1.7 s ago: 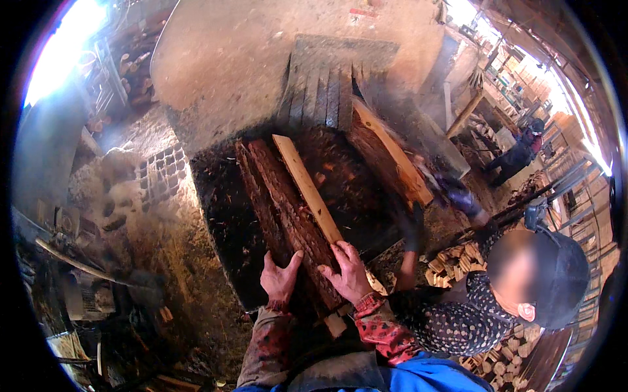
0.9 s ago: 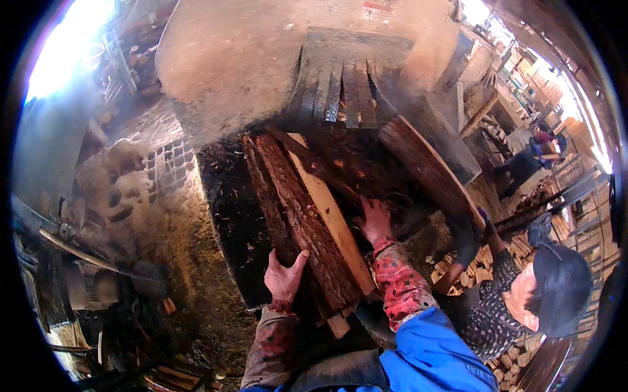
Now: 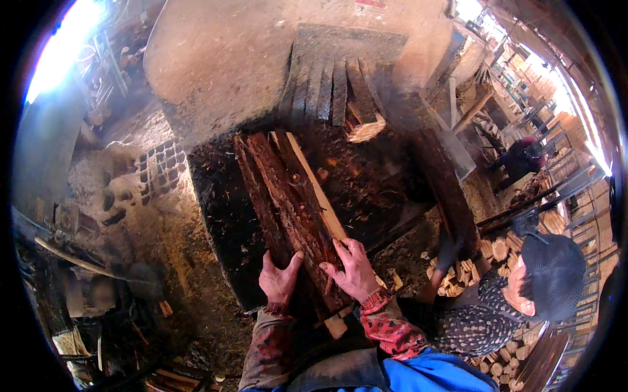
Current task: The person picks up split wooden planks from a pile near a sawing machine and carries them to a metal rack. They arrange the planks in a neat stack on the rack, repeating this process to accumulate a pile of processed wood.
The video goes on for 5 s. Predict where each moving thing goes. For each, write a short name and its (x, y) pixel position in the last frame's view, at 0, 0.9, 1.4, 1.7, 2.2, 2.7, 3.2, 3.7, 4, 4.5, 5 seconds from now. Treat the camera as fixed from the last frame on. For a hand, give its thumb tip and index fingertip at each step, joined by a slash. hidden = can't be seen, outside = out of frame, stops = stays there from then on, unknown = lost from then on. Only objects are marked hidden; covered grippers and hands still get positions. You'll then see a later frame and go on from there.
bundle of bark-covered slabs: (294, 216) (297, 217) (295, 218) (296, 216) (299, 216) (298, 217) (295, 219) (300, 221) (300, 223) (298, 279) (299, 282)
narrow plank with reddish bark: hidden (329, 185) (318, 191) (318, 203) (318, 203) (318, 203) hidden hidden hidden hidden hidden
knotty half-peeled slab: hidden (372, 140) (372, 140) (372, 140) (393, 143) (393, 205) (330, 203) (348, 218) (344, 226) hidden hidden
left hand: (300, 254)/(270, 250) (298, 256)/(268, 251) (299, 257)/(270, 252) (296, 256)/(269, 252) (296, 257)/(269, 251) (297, 259)/(270, 253) (295, 256)/(269, 250) (294, 251)/(271, 248) (291, 255)/(272, 253) (292, 320)/(291, 309) (300, 323)/(302, 305)
right hand: (324, 265)/(338, 240) (364, 226)/(367, 205) (351, 237)/(354, 224) (380, 190)/(387, 182) (402, 170)/(418, 158) (413, 292)/(425, 272) (342, 232)/(345, 223) (342, 239)/(348, 224) (337, 228)/(336, 217) (345, 270)/(342, 258) (356, 280)/(337, 277)

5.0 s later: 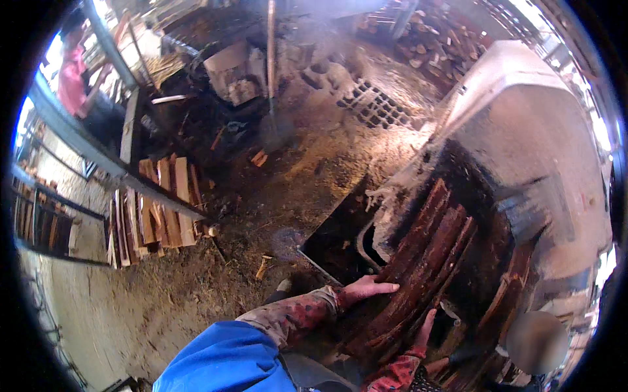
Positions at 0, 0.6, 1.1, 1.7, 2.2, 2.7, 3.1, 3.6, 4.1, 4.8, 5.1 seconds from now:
bundle of bark-covered slabs: (417, 269) (363, 243) (279, 274) (163, 338) (136, 353) (140, 388) outside outside outside hidden hidden
left hand: (398, 287)/(395, 282) (346, 276)/(346, 263) (277, 286)/(292, 287) (172, 337)/(190, 328) (139, 360)/(150, 349) outside/(149, 381) outside outside outside unknown
right hand: (436, 309)/(423, 297) (394, 270)/(400, 257) (325, 255)/(321, 255) (181, 296)/(194, 299) (134, 321)/(143, 323) (128, 368)/(134, 365) outside outside outside unknown

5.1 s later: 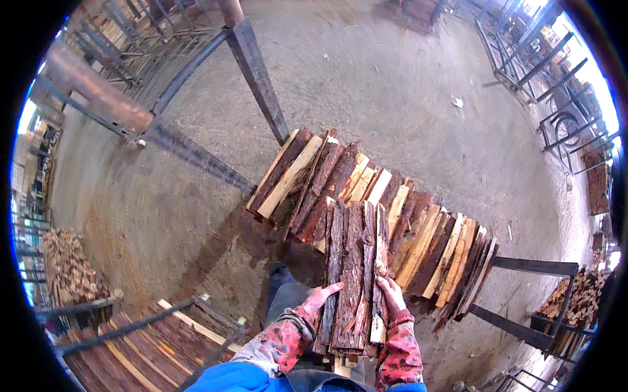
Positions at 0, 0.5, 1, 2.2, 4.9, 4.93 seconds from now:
bundle of bark-covered slabs: (353, 274) (297, 192) (297, 175) (300, 181) hidden hidden
left hand: (340, 283)/(342, 290) (286, 202)/(289, 202) (275, 197)/(262, 181) (249, 271)/(239, 262) outside outside
right hand: (379, 279)/(377, 274) (320, 214)/(326, 212) (285, 204)/(308, 198) (302, 276)/(311, 274) outside outside

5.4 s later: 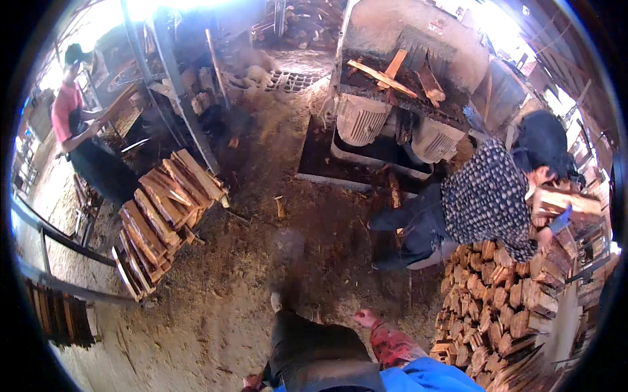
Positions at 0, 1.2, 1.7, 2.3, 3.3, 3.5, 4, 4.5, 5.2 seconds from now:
bundle of pale split planks: (387, 75) (387, 75) (387, 75) (394, 74) (402, 77) (401, 86) (388, 86) (379, 86) (368, 88)
left hand: (262, 373)/(261, 377) (258, 240)/(257, 249) (314, 117)/(313, 119) (366, 92)/(362, 97) (392, 72)/(390, 72) (394, 87)/(387, 83) (384, 96)/(378, 90) (375, 94)/(371, 92) (362, 97)/(359, 95)
right hand: (349, 317)/(353, 316) (346, 200)/(349, 203) (373, 106)/(377, 104) (393, 91)/(400, 86) (412, 93)/(418, 94) (409, 97)/(415, 97) (397, 98)/(404, 95) (384, 102)/(391, 101) (372, 116)/(373, 120)

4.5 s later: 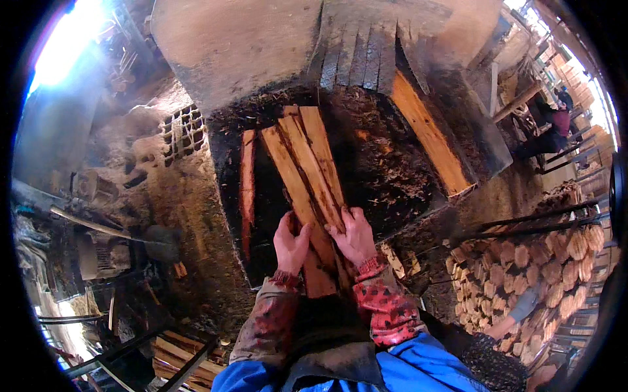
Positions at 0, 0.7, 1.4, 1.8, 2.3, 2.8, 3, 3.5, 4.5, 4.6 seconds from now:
bundle of pale split planks: (308, 191) (292, 212) stops
thin dark bark strip: hidden hidden hidden (360, 179) (344, 174) (352, 193) (320, 187) (312, 186) (301, 194) (302, 193)
wide pale plank: hidden hidden hidden hidden hidden (359, 154) (359, 154) (359, 154) (333, 181) (333, 201)
left hand: (309, 224)/(298, 213) (290, 255)/(282, 242) (301, 240)/(298, 232) (304, 240)/(302, 231) (306, 238)/(304, 227) stops
right hand: (331, 227)/(344, 208) (322, 282)/(325, 268) (324, 280)/(324, 265) (325, 273)/(337, 254) (388, 215)/(407, 189) (371, 249)/(385, 219) (357, 253)/(366, 225) (332, 256)/(345, 231) (352, 231)/(372, 209) (354, 251)/(372, 229)

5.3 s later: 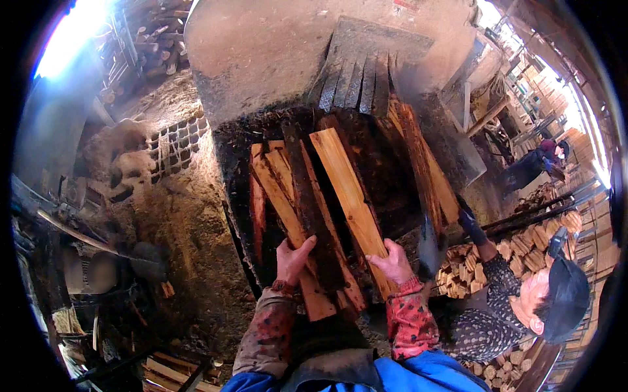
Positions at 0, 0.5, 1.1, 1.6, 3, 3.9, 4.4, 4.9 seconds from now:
wide pale plank: (353, 206) (354, 214) (363, 204) (323, 208) (303, 209) (302, 219) (300, 216) (288, 175)
reddish bark slab: (351, 176) (327, 199) (332, 195) (331, 184) hidden hidden hidden hidden
brown narrow slab: hidden (367, 194) (367, 194) (367, 194) (323, 195) (335, 200) stops
broad rough bark slab: hidden hidden hidden hidden (374, 141) (347, 190) (332, 207) (298, 225)
left hand: (312, 238)/(306, 234) (315, 239)/(308, 235) (316, 240)/(306, 237) (305, 233)/(303, 234) (314, 237)/(308, 233) (312, 238)/(306, 235) (313, 236)/(308, 233) (289, 232)/(300, 233)
right hand: (368, 256)/(376, 245) (368, 275)/(373, 263) (373, 270)/(376, 259) (338, 260)/(346, 247) (338, 283)/(339, 263) (365, 248)/(377, 228) (362, 272)/(371, 257) (341, 281)/(347, 267)

